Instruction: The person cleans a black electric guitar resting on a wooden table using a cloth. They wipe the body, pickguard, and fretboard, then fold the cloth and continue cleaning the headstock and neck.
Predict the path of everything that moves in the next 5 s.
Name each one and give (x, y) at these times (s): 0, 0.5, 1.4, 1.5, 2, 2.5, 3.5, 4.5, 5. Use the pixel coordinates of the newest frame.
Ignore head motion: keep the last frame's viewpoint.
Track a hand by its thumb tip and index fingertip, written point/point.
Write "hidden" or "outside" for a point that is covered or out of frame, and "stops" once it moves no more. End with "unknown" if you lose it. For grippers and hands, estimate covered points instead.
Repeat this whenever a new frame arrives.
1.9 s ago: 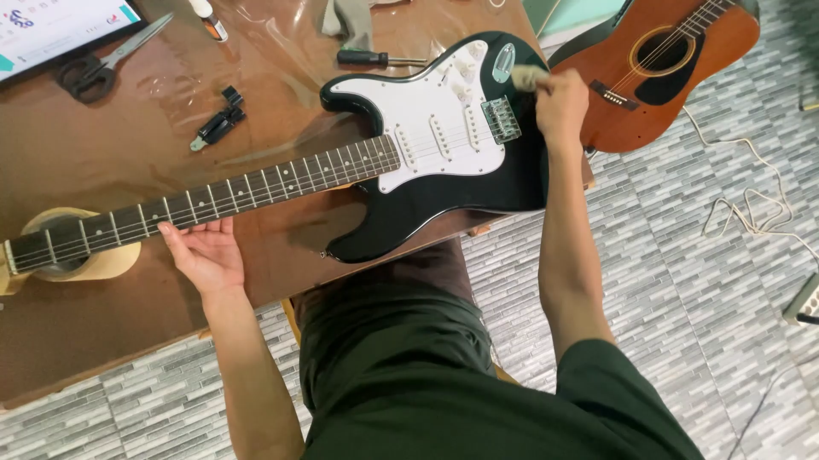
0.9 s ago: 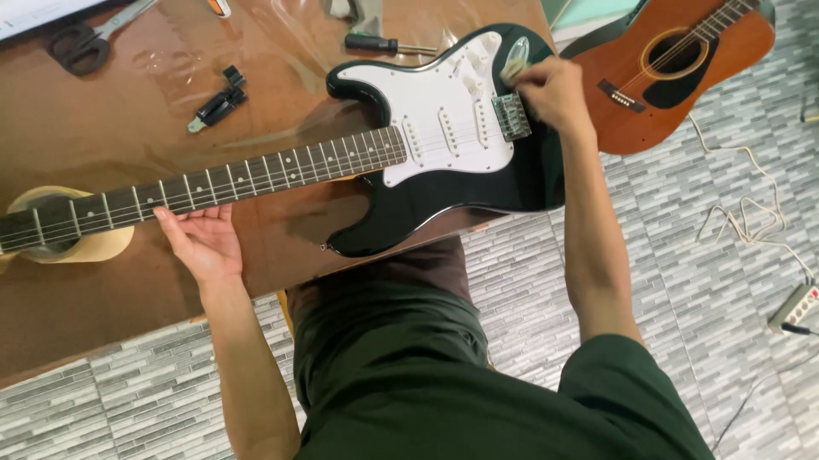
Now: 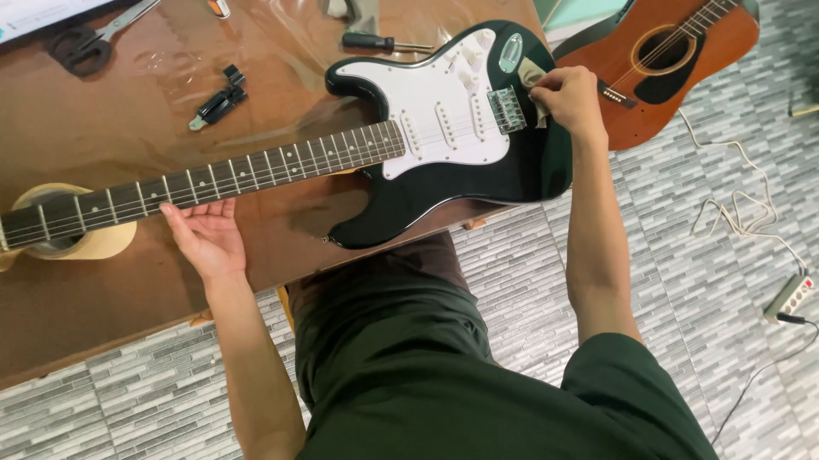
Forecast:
crumpled beige cloth: (532, 79) (529, 98) (558, 163) (526, 151) (442, 173) (394, 190) (402, 192) (451, 177) (293, 51)
light grey polishing cloth: (357, 13) (357, 13) (357, 13) (357, 13) hidden hidden hidden hidden outside
left hand: (162, 212)/(191, 215) (167, 215)/(193, 203) (165, 211)/(196, 199) (164, 212)/(194, 215) (167, 211)/(197, 215) (165, 213)/(197, 202) (176, 213)/(205, 199) (174, 209)/(202, 197) (171, 215)/(202, 219)
right hand: (533, 89)/(531, 90) (538, 117)/(531, 107) (554, 180)/(554, 165) (488, 187)/(512, 156) (422, 228)/(442, 181) (388, 254)/(392, 198) (387, 270)/(402, 209) (446, 211)/(445, 183) (300, 13)/(323, 21)

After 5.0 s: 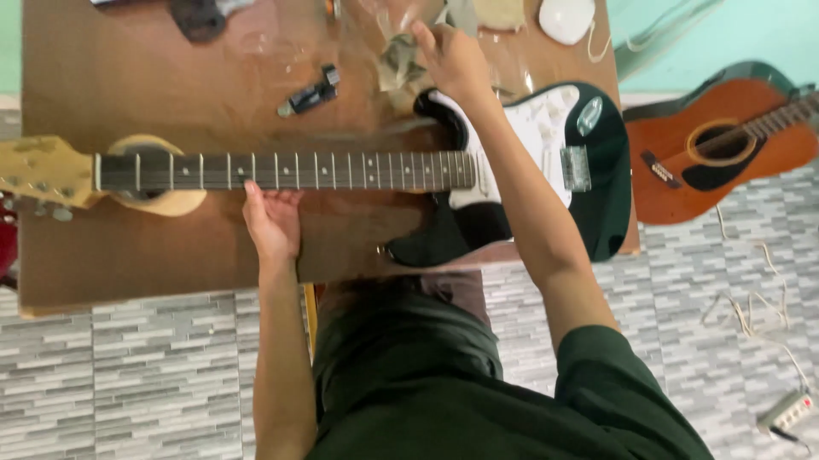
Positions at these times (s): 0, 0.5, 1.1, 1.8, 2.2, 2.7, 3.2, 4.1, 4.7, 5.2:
crumpled beige cloth: (399, 61) (372, 39) stops
light grey polishing cloth: (458, 15) (446, 52) (433, 91) (465, 32) (488, 83) (601, 81) (595, 85) (576, 132) (550, 104) (525, 106)
black-handled screwdriver: (476, 74) (476, 74) (476, 74) (453, 44) (454, 37) stops
left hand: (247, 185)/(272, 195) (243, 184)/(273, 189) (251, 180)/(279, 158) (251, 184)/(287, 192) (252, 178)/(273, 150) (245, 188)/(281, 215) (251, 180)/(276, 165) (252, 180)/(277, 159) (246, 189)/(274, 219) (250, 183)/(279, 167)

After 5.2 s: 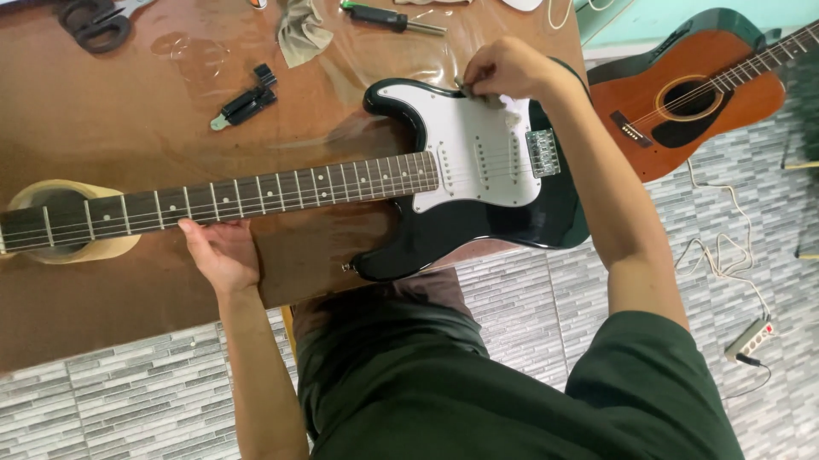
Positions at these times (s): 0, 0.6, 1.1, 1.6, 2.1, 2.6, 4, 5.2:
light grey polishing cloth: (479, 95) (376, 102) (414, 136) (418, 143) (354, 110) (478, 92) (486, 88) (591, 135)
left hand: (181, 223)/(214, 198) (185, 224)/(227, 218) (187, 221)/(220, 221) (187, 226)/(223, 228) (185, 224)/(221, 227) (182, 227)/(219, 228) (178, 229)/(214, 229) (175, 233)/(202, 232)
right hand: (479, 86)/(472, 82) (369, 101)/(363, 96) (431, 143)/(415, 145) (423, 146)/(414, 143) (355, 111)/(349, 114) (483, 95)/(475, 95) (494, 79)/(481, 76) (601, 138)/(596, 130)

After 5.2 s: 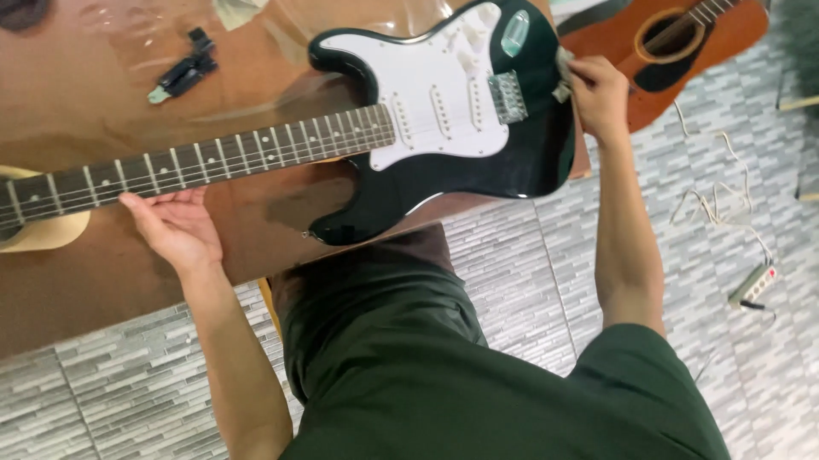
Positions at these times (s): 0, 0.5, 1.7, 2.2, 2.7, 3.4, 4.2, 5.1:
light grey polishing cloth: (563, 73) (401, 314) (390, 268) (389, 281) (405, 287) (376, 322) (423, 177) (391, 185)
left hand: (124, 205)/(159, 206) (186, 211)/(203, 206) (393, 265)/(378, 279) (370, 259)/(356, 212) (398, 291)/(343, 212) (396, 323)/(352, 315) (293, 202)/(271, 194) (40, 165)/(69, 173)
right hand: (573, 76)/(568, 67) (416, 294)/(403, 288) (403, 275)/(403, 255) (430, 250)/(415, 253) (424, 270)/(414, 262) (402, 313)/(390, 310) (398, 205)/(401, 171) (394, 212)/(406, 167)

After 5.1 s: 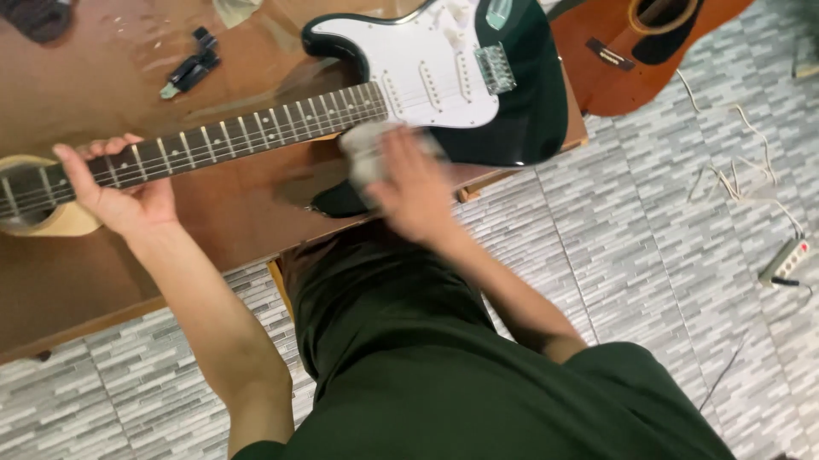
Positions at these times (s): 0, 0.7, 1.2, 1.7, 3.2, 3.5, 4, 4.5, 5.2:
light grey polishing cloth: (379, 156) (504, 120) (327, 193) (383, 150) (472, 122) (529, 113) (445, 129) (423, 140) (346, 187)
right hand: (383, 181)/(392, 138) (469, 133)/(515, 117) (309, 231)/(314, 197) (367, 200)/(386, 133) (454, 153)/(461, 123) (508, 129)/(536, 108) (432, 162)/(447, 123) (406, 149)/(435, 115) (337, 211)/(331, 165)

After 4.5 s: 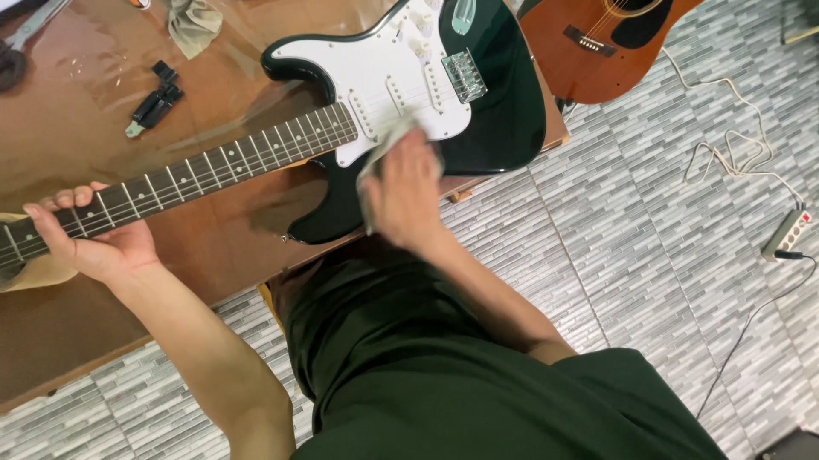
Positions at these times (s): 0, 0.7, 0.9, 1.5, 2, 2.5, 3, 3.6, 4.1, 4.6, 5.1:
light grey polishing cloth: (394, 156) (317, 213) (389, 173) (332, 210) (504, 143) (342, 208) (515, 78) (451, 7) (275, 51) (243, 126) (191, 186)
left hand: (32, 209)/(53, 216) (35, 210)/(53, 211) (36, 213)/(55, 212) (40, 211)/(59, 210) (42, 208)/(61, 213) (47, 209)/(61, 217) (49, 210)/(62, 216) (43, 211)/(58, 220) (51, 210)/(63, 216) (192, 217)/(154, 210) (210, 189)/(198, 188)
right hand: (377, 167)/(404, 129) (310, 238)/(301, 191) (379, 214)/(370, 173) (354, 224)/(331, 208) (517, 155)/(516, 153) (321, 234)/(319, 190) (509, 79)/(532, 56) outside (267, 49)/(272, 46) (248, 121)/(241, 125) (158, 176)/(146, 173)

